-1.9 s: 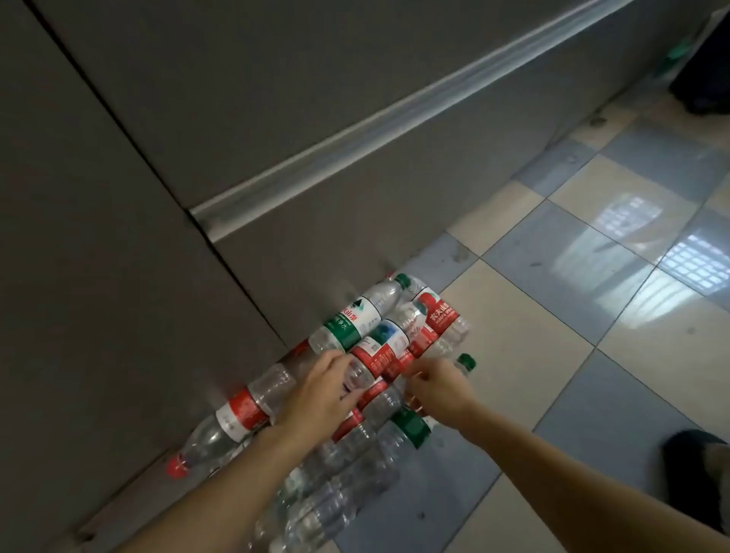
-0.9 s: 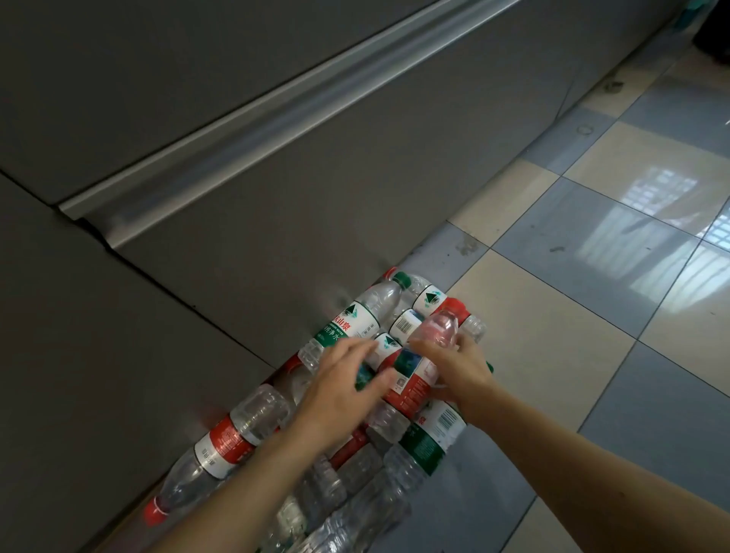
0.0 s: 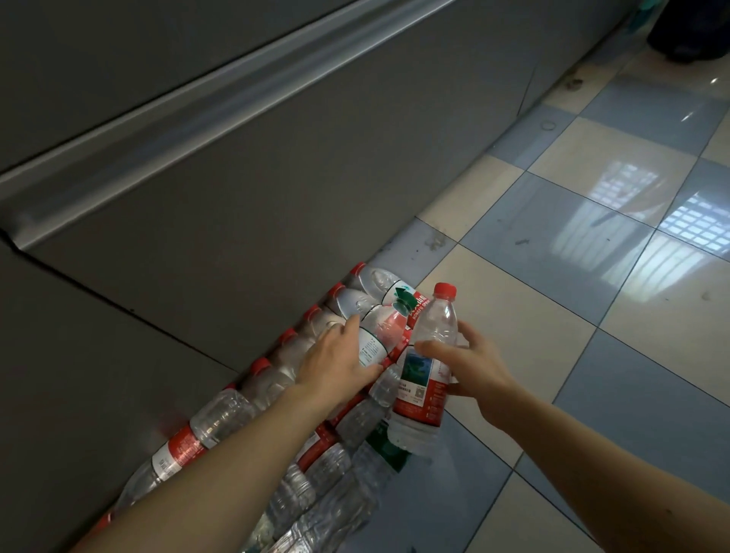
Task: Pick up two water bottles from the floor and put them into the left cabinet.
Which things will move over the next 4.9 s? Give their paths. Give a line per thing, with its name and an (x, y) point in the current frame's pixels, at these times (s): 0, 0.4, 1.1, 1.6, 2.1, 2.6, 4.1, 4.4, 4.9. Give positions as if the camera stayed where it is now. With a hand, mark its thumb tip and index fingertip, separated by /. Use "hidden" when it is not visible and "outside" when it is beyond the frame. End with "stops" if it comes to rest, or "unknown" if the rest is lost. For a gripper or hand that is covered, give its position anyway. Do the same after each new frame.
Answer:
green-capped water bottle: (372, 340) (387, 318) (498, 320) (500, 335) (508, 268) hidden hidden hidden hidden
red-capped water bottle: (424, 371) (476, 330) (561, 348) (562, 371) (658, 312) hidden hidden hidden hidden
left hand: (383, 363)/(356, 314) (409, 336)/(390, 296) (517, 343)/(498, 298) (521, 360)/(504, 311) (556, 309)/(501, 236) unknown
right hand: (416, 347)/(437, 318) (464, 312)/(496, 277) (529, 355)/(573, 312) (523, 386)/(564, 334) (577, 338)/(642, 269) unknown

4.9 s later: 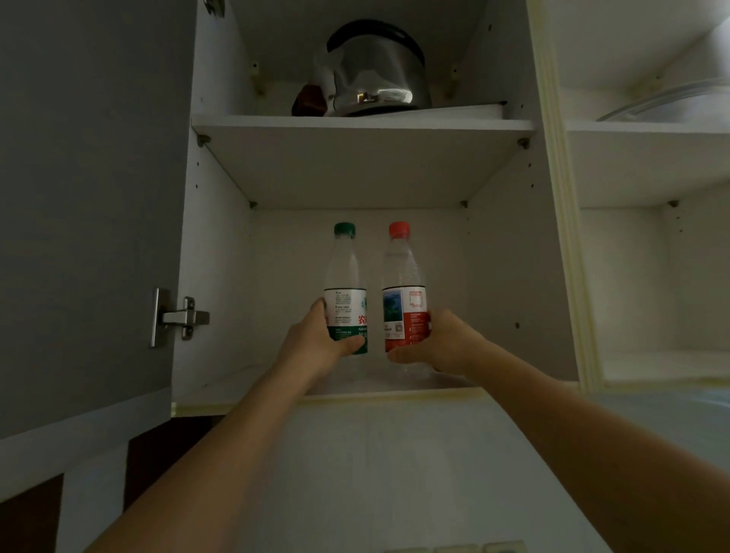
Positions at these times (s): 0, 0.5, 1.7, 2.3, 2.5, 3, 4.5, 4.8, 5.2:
green-capped water bottle: (346, 299) (354, 322) stops
right hand: (388, 359)/(393, 335) (429, 347)/(443, 316) unknown

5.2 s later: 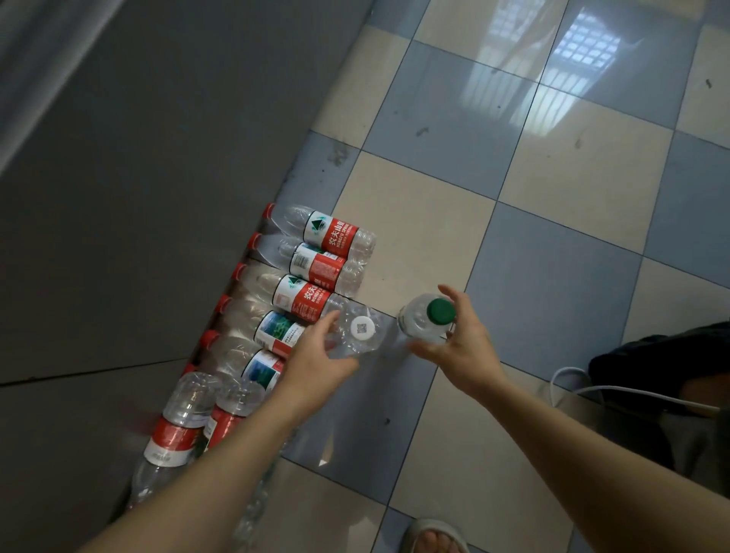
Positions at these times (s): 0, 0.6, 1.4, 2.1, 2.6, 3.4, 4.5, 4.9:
left hand: (355, 358)/(340, 309) (380, 350)/(351, 310) unknown
right hand: (407, 344)/(436, 287) (405, 340)/(423, 308) unknown

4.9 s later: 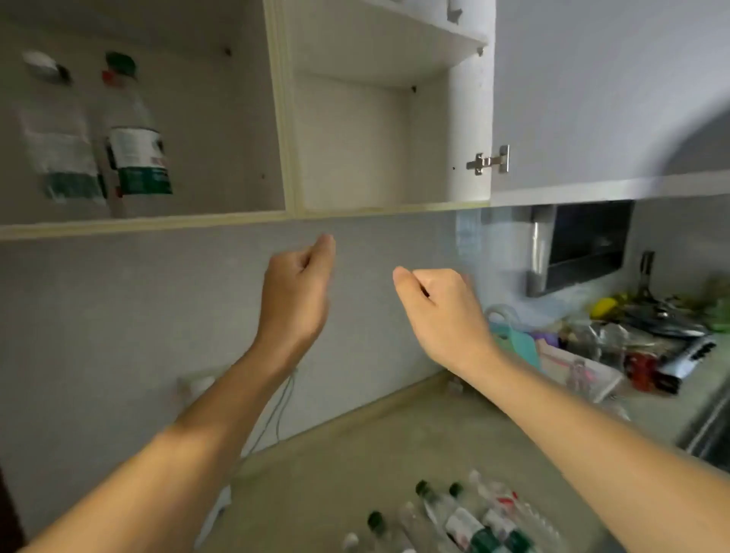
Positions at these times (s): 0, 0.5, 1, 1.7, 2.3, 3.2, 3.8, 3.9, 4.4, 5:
left hand: (329, 234)/(311, 285) (541, 468)/(547, 484) outside outside outside outside outside outside outside outside
right hand: (398, 269)/(435, 308) (607, 502)/(595, 527) outside outside outside outside outside outside outside outside

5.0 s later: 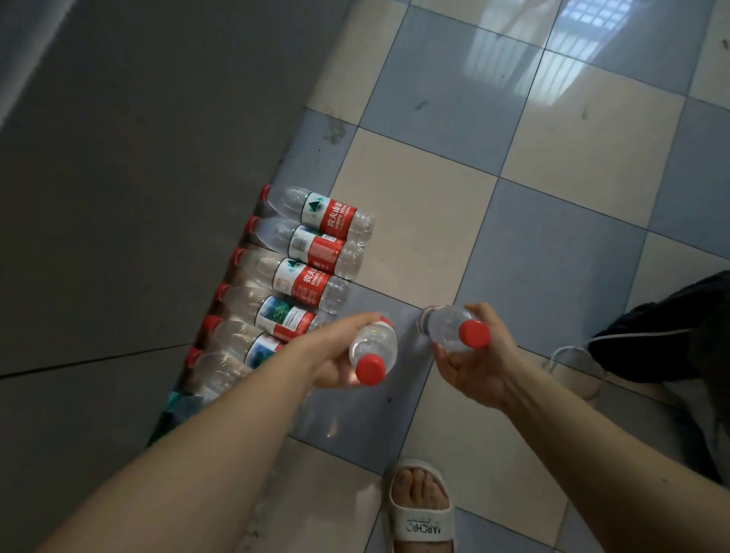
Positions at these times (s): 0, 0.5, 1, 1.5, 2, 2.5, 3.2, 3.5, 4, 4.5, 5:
red-capped water bottle: (373, 349) (375, 344) (374, 348) (345, 338) hidden hidden hidden hidden hidden hidden hidden
left hand: (391, 323)/(384, 345) (363, 317)/(379, 347) (390, 373)/(367, 309) (382, 348)/(354, 309) unknown
right hand: (451, 308)/(435, 329) (470, 327)/(441, 344) (424, 354)/(447, 311) (415, 345)/(439, 305) unknown

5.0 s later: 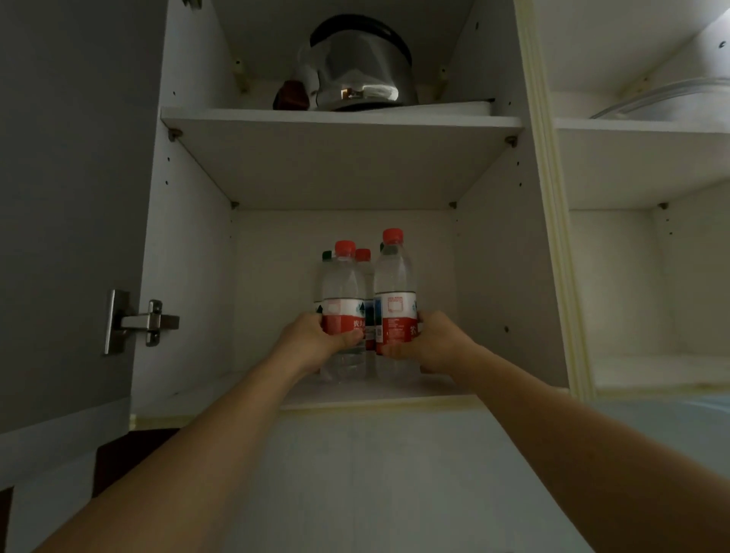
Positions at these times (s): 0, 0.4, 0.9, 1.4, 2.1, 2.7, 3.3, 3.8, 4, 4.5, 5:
red-capped water bottle: (396, 306) (421, 298) hidden hidden hidden hidden hidden hidden hidden hidden hidden
red-capped water bottle: (343, 312) (360, 309) hidden hidden hidden hidden hidden hidden hidden hidden hidden
left hand: (363, 333)/(349, 324) (450, 303)/(436, 305) outside unknown
right hand: (381, 351)/(387, 333) (521, 353)/(515, 327) unknown

